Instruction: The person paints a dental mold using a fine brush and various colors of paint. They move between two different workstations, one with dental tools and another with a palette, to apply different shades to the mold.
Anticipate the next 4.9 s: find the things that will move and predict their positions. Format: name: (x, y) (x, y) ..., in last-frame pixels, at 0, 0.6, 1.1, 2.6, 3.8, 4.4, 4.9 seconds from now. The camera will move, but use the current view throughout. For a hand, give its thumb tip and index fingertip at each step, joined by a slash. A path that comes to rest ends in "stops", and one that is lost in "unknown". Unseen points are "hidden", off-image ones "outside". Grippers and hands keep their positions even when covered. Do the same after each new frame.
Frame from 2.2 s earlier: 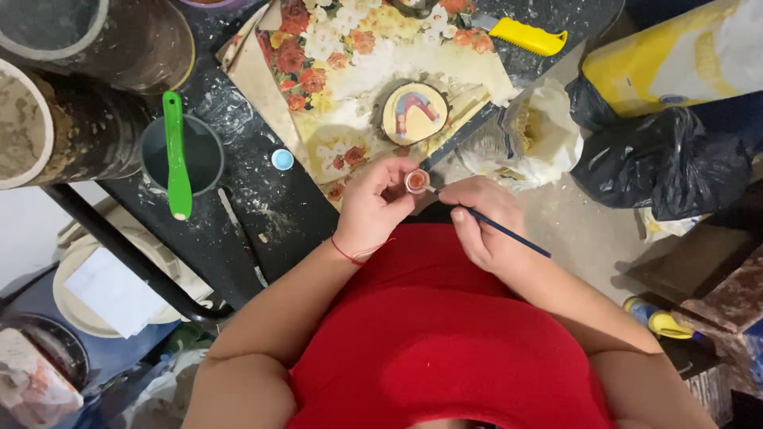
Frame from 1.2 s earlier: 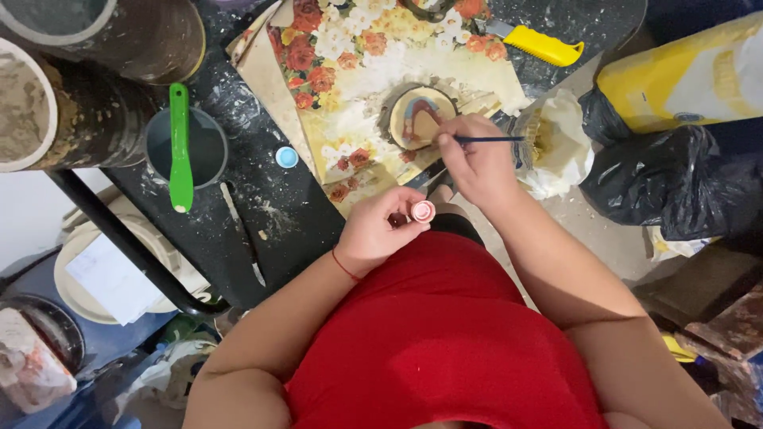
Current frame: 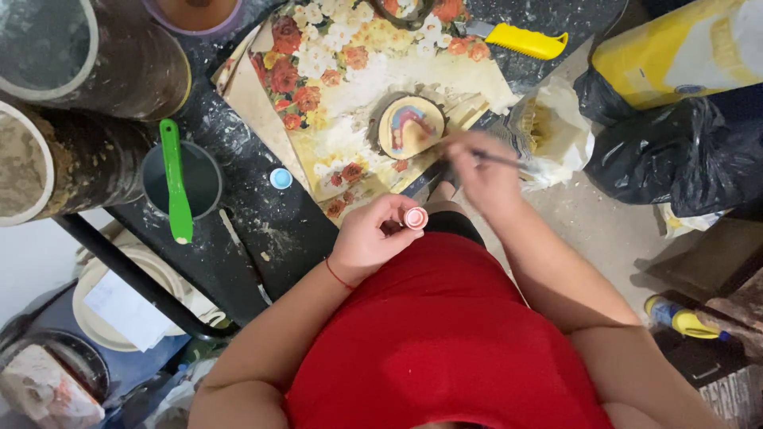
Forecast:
thin blue paintbrush: (482, 155) (523, 113) (484, 210) (370, 75) (462, 151) (451, 148) (424, 94)
small pink jar: (415, 218) (415, 215) (402, 184) (395, 202) (384, 181) (385, 186) (387, 197)
left hand: (419, 232)/(413, 205) (420, 227)/(414, 200) (409, 197)/(397, 169) (400, 217)/(392, 193) (392, 197)/(379, 166) (389, 197)/(379, 171) (394, 210)/(384, 186)
right hand: (447, 151)/(437, 150) (488, 111)/(478, 120) (440, 199)/(431, 195) (357, 104)/(378, 105) (414, 152)/(414, 163) (411, 164)/(410, 179) (395, 101)/(399, 106)

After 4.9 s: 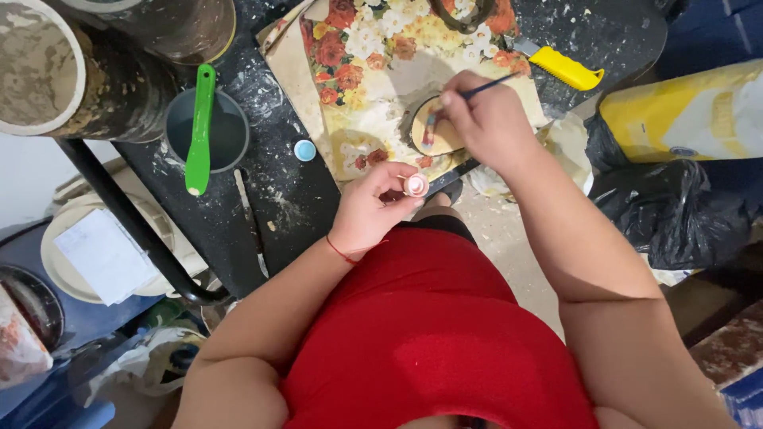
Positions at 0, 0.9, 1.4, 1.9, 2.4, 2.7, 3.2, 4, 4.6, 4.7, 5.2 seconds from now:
thin blue paintbrush: (475, 92) (457, 83) (496, 71) (517, 82) (515, 89) (508, 99) (498, 192) (499, 98) (496, 69) (501, 71) (523, 120)
small pink jar: (415, 186) (417, 188) (418, 191) (422, 192) (427, 195) (425, 190) (424, 186) (430, 198) stops
left hand: (419, 200)/(414, 175) (421, 205)/(415, 177) (422, 206)/(417, 179) (425, 208)/(422, 181) (427, 210)/(424, 183) (427, 205)/(425, 178) (426, 201)/(420, 172) (430, 211)/(431, 188) stops
right hand: (446, 92)/(446, 99) (435, 89)/(440, 98) (475, 69)/(470, 90) (491, 84)/(492, 105) (483, 87)/(478, 99) (481, 96)/(478, 104) (449, 181)/(450, 188) (478, 94)/(476, 104) (468, 72)/(470, 97) (467, 73)/(466, 93) (492, 109)/(481, 112)

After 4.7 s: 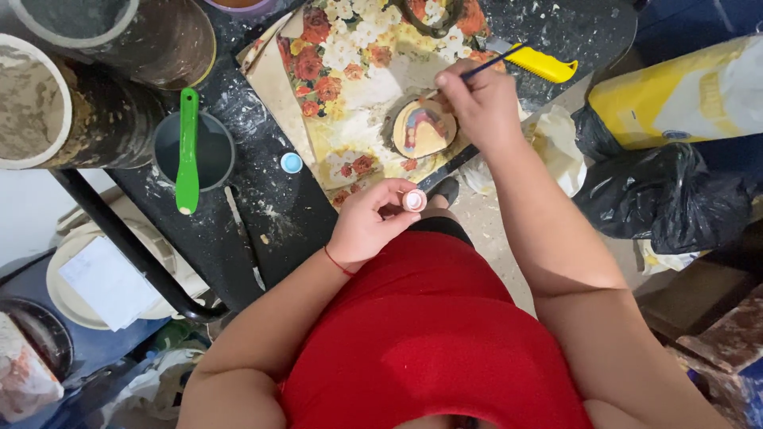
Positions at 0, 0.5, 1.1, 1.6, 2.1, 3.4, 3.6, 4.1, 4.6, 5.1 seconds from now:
thin blue paintbrush: (472, 72) (499, 117) (515, 153) (510, 136) (438, 81) (407, 64) (406, 68) (489, 56) (485, 76) (505, 81)
right hand: (439, 76)/(442, 95) (468, 109)/(458, 113) (476, 140)/(468, 150) (479, 120)/(472, 122) (417, 86)/(421, 103) (384, 84)/(405, 99) (392, 83)/(406, 90) (461, 58)/(462, 76) (456, 79)/(460, 92) (465, 80)/(460, 94)

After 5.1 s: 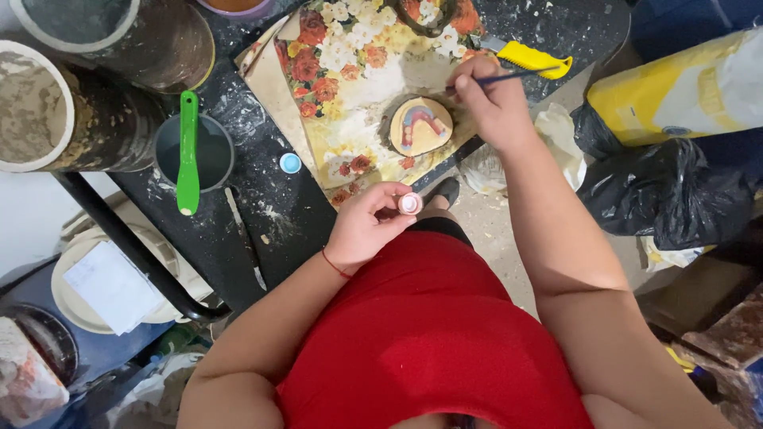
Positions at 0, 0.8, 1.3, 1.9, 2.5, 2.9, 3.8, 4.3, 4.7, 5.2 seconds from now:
thin blue paintbrush: (498, 79) (461, 154) (471, 148) (496, 148) (511, 113) (514, 128) (486, 17) (441, 46) (433, 126) outside
small pink jar: (409, 204) (407, 205) (409, 204) (409, 205) (409, 207) (405, 206) (320, 207) (285, 223) stops
metal dental flask ring: (426, 13) (426, 13) (426, 13) (426, 13) (426, 13) (426, 13) (426, 13) outside (368, 195) outside
left hand: (414, 219)/(410, 194) (409, 220)/(407, 192) (411, 221)/(407, 193) (413, 222)/(409, 193) (413, 223)/(410, 195) (409, 222)/(405, 194) (330, 219)/(314, 201) (296, 234)/(265, 216) (362, 244)/(312, 210) outside
right hand: (459, 78)/(455, 93) (424, 152)/(426, 154) (440, 140)/(437, 141) (463, 140)/(461, 146) (487, 103)/(477, 108) (479, 120)/(471, 134) (447, 7)/(439, 14) (431, 24)/(433, 14) (402, 146)/(416, 124) outside

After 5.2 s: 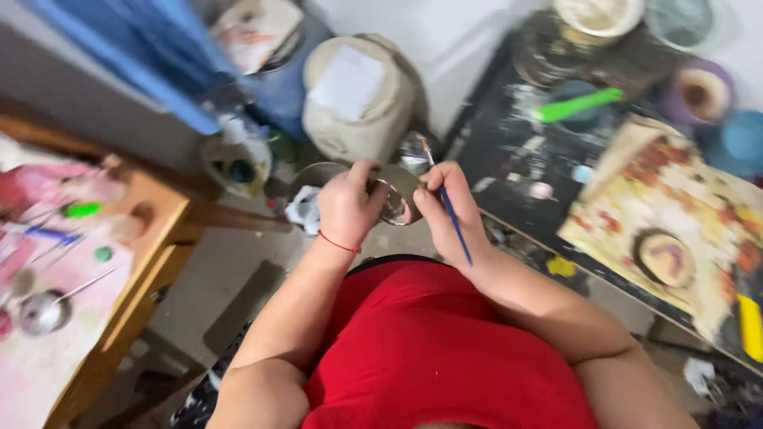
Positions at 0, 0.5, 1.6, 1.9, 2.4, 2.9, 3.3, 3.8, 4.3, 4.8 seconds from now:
thin blue paintbrush: (447, 203) (297, 138) (364, 164) (437, 201) (560, 254) (631, 199) (635, 191) (699, 210) (694, 226) (708, 236)
metal dental flask ring: (395, 195) (213, 152) (287, 146) (334, 165) (444, 201) (540, 219) (577, 173) (636, 141) (668, 156) (696, 168)
left hand: (385, 184)/(383, 166) (269, 192)/(251, 150) (298, 166)/(297, 118) (306, 138)/(357, 129) (419, 170)/(441, 183) (518, 204)/(515, 190) (552, 213)/(549, 147) (591, 194)/(612, 121) (613, 207)/(648, 134) (637, 213)/(678, 147)
right hand: (421, 191)/(431, 189) (268, 135)/(278, 131) (319, 133)/(331, 139) (416, 170)/(401, 178) (542, 237)/(540, 227) (617, 186)/(618, 180) (625, 177)/(617, 182) (672, 187)/(663, 181) (686, 194)/(667, 194) (697, 199)/(675, 204)

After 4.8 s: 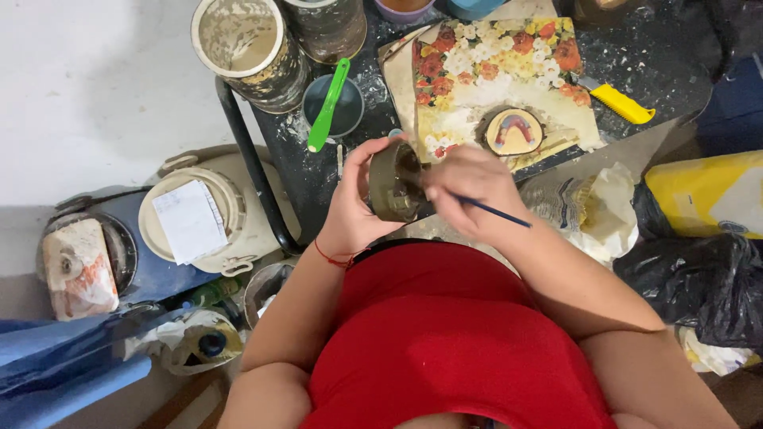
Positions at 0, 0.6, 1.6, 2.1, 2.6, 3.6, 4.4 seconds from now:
thin blue paintbrush: (470, 201) (515, 191) (409, 164) (438, 136) (431, 136) (448, 205) (452, 228)
metal dental flask ring: (397, 182) (391, 177) (372, 165) (347, 177) (357, 185) (388, 187) (390, 185)
left hand: (418, 213)/(386, 140) (417, 199)/(374, 140) (379, 188)/(362, 145) (340, 189)/(339, 151) (347, 194)/(357, 173) (381, 205)/(380, 156) (394, 219)/(374, 153)
right hand: (431, 187)/(429, 192) (466, 171)/(450, 172) (386, 206)/(383, 133) (416, 137)/(412, 137) (416, 137)/(414, 138) (413, 191)/(411, 198) (421, 213)/(420, 216)

